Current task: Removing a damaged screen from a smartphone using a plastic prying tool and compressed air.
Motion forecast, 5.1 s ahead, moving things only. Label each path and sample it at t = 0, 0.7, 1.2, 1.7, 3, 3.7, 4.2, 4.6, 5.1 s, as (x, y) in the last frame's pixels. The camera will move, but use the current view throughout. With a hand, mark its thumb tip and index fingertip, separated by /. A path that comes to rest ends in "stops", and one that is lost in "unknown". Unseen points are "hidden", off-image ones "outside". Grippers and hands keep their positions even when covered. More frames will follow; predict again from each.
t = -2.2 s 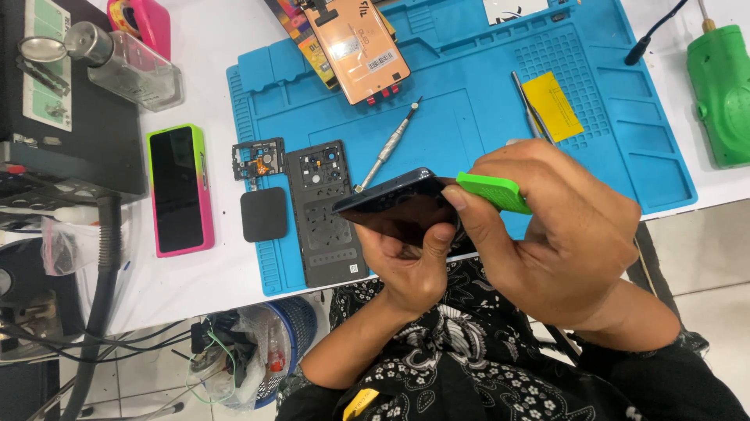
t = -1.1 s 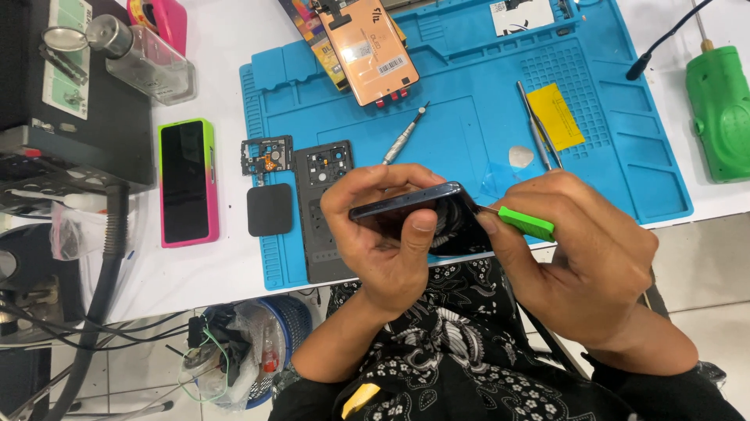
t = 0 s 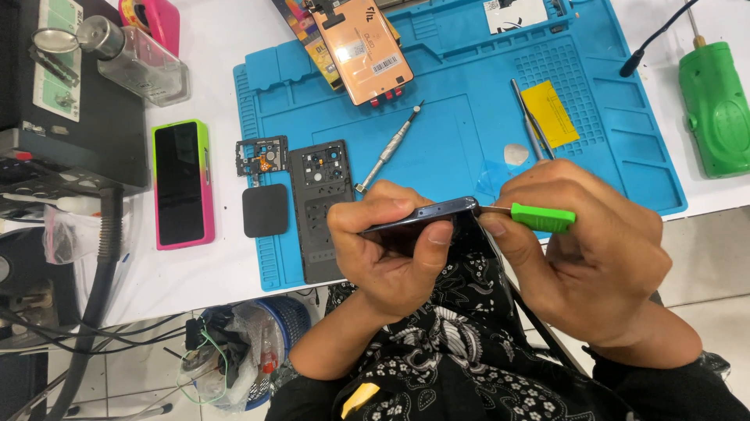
black smartphone: (436, 228) (422, 217) (408, 213) (408, 214) (412, 212) (402, 212) (393, 214) (390, 209) (356, 219)
green-handled prying blade: (533, 216) (507, 214) (495, 218) (491, 207) (497, 210) (486, 227) (482, 232) (470, 234) (433, 247)
left hand: (440, 228)/(399, 212) (415, 210)/(379, 202) (400, 215)/(362, 205) (398, 213)/(362, 201) (399, 201)/(368, 188) (375, 206)/(343, 198) (360, 208)/(332, 201) (354, 196)/(327, 170) (378, 239)/(325, 171)
right hand: (488, 213)/(506, 214) (472, 212)/(491, 209) (464, 210)/(476, 210) (455, 207)/(473, 206) (466, 215)/(489, 213) (462, 230)/(480, 227) (461, 234)/(478, 233) (445, 236)/(456, 229) (411, 244)/(423, 239)

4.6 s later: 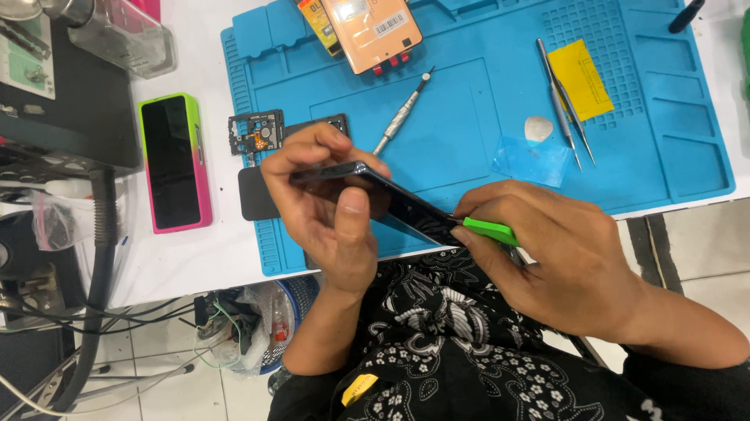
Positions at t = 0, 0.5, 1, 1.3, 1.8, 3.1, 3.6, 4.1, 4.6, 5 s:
black smartphone: (393, 205) (354, 214) (355, 233) (354, 232) (355, 218) (378, 245) (387, 256) (390, 259) stops
green-handled prying blade: (485, 229) (442, 244) (427, 260) (424, 258) (440, 249) (451, 275) (459, 285) (462, 289) (462, 292) (465, 295)
thin blue plastic sheet: (531, 160) (531, 160) (531, 160) (531, 160) (531, 160) (574, 328) (417, 301) stops
left hand: (350, 192)/(318, 159) (380, 236)/(316, 159) (370, 251)/(300, 182) (368, 248)/(299, 181) (396, 243)/(306, 151) (416, 258)/(309, 194) (412, 261)/(307, 224) (405, 252)/(309, 233) (411, 263)/(310, 238) (410, 264)/(315, 241)
right hand: (455, 230)/(469, 223) (417, 240)/(430, 234) (401, 251)/(417, 255) (400, 248)/(414, 253) (416, 268)/(434, 233) (598, 326)/(568, 272) (438, 325)/(432, 312) (436, 335)/(419, 311) (439, 332)/(423, 310) (454, 321)/(432, 311)

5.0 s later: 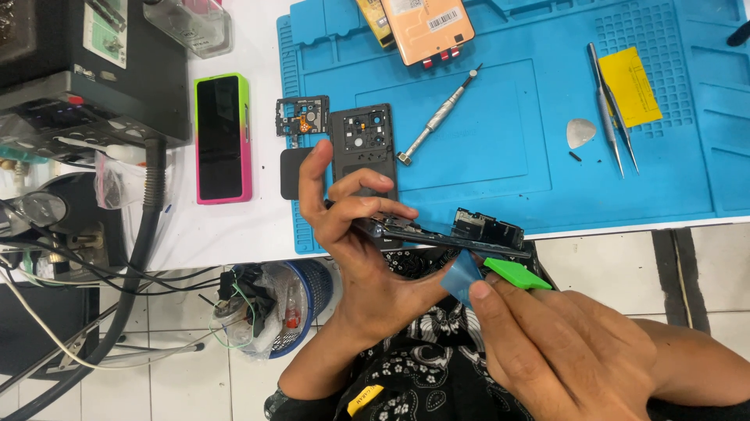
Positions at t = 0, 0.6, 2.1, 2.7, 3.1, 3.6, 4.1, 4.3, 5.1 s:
black smartphone: (443, 237) (445, 238) (430, 239) (435, 230) (441, 221) (450, 212) (450, 211) (452, 212) (447, 179)
green-handled prying blade: (514, 272) (515, 275) hidden hidden (528, 260) hidden hidden hidden (682, 177)
thin blue plastic sheet: (462, 278) (467, 280) (487, 276) (498, 275) (500, 245) (527, 248) (524, 244) (526, 246) (534, 188)
left hand: (458, 242)/(375, 208) (460, 247)/(374, 211) (479, 250)/(396, 220) (484, 243)/(403, 213) (497, 229)/(411, 189) (509, 218)/(433, 176) (509, 214)/(435, 178) (508, 213)/(440, 178) (502, 194)/(408, 116)
right hand: (500, 297)/(479, 286) (497, 318)/(481, 294) (501, 247)/(489, 247) (499, 238)/(490, 242) (501, 236)/(506, 233) (519, 207)/(514, 229) (514, 207)/(511, 222) (516, 204)/(511, 224) (640, 178)/(663, 183)

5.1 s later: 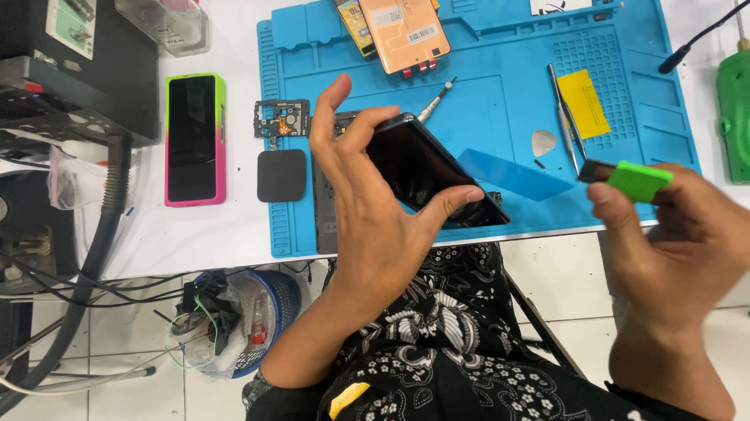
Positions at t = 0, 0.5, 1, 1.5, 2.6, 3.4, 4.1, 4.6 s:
black smartphone: (431, 173) (464, 155) (486, 150) (498, 150) (490, 154) (510, 159) (511, 161) (522, 164)
green-handled prying blade: (627, 179) (668, 157) stops
thin blue plastic sheet: (513, 175) (551, 144) (573, 146) (576, 149) (563, 147) (574, 149) (583, 141) (587, 151)
left hand: (480, 188)/(396, 113) (468, 128)/(462, 86) (501, 118)/(508, 76) (515, 122)/(524, 83) (505, 125)/(512, 84) (528, 132)/(543, 93) (530, 136)/(546, 96) (543, 141)/(556, 101)
right hand: (593, 181)/(612, 185) (613, 134)/(632, 85) (527, 143)/(540, 144) (534, 150)/(543, 152) (544, 142)/(540, 150) (550, 145)/(553, 156) (556, 138)/(558, 151) (563, 156)/(569, 172)

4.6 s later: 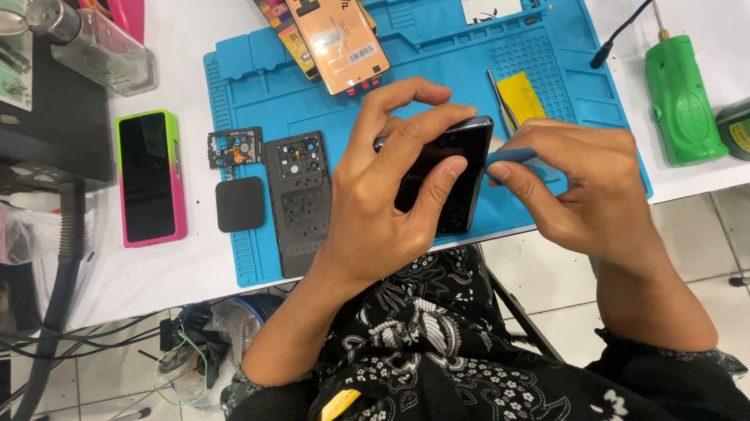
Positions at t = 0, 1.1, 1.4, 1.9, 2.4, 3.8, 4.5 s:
black smartphone: (443, 178) (448, 182) (443, 184) (439, 187) (443, 188) (440, 193) (438, 197)
thin blue plastic sheet: (513, 156) (518, 163) (518, 166) (516, 171) (519, 172) (522, 163) (527, 162)
left hand: (458, 155)/(466, 115) (461, 160)/(478, 118) (457, 163)/(467, 120) (453, 166)/(462, 126) (457, 169)/(473, 126) (451, 175)/(468, 135) (450, 177)/(468, 136)
right hand: (491, 163)/(502, 177) (496, 153)/(498, 171) (496, 159)/(495, 172) (486, 174)/(494, 178) (497, 160)/(495, 172) (500, 150)/(494, 160) (497, 146)/(501, 157)

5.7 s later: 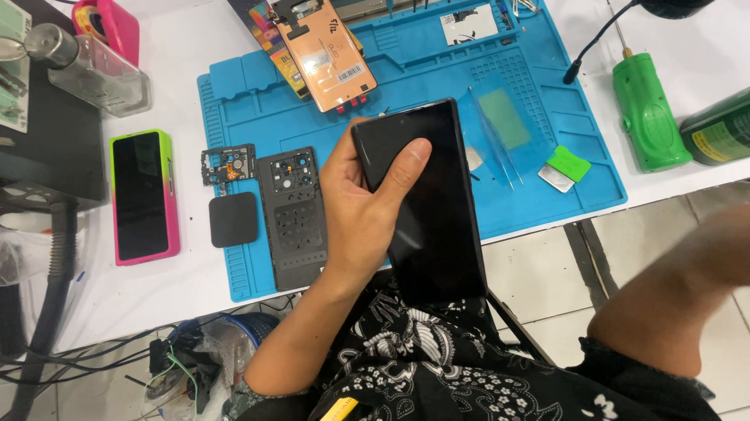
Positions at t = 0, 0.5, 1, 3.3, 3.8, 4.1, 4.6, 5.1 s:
black smartphone: (424, 205) (431, 249) (424, 250) (408, 258) (386, 264) (402, 273) (406, 284) (404, 281)
thin blue plastic sheet: (506, 126) (506, 126) (506, 126) (506, 126) (506, 126) (506, 126) (460, 230) (452, 231)
green spray can with red straw: (720, 130) (720, 130) (666, 278) hidden hidden (651, 146) stops
left hand: (421, 145)/(404, 146) (415, 176)/(439, 146) (393, 174)/(431, 149) (340, 175)/(423, 172) (316, 186)/(400, 188) (343, 191)/(413, 180) (357, 201)/(422, 195) (352, 208)/(420, 201)

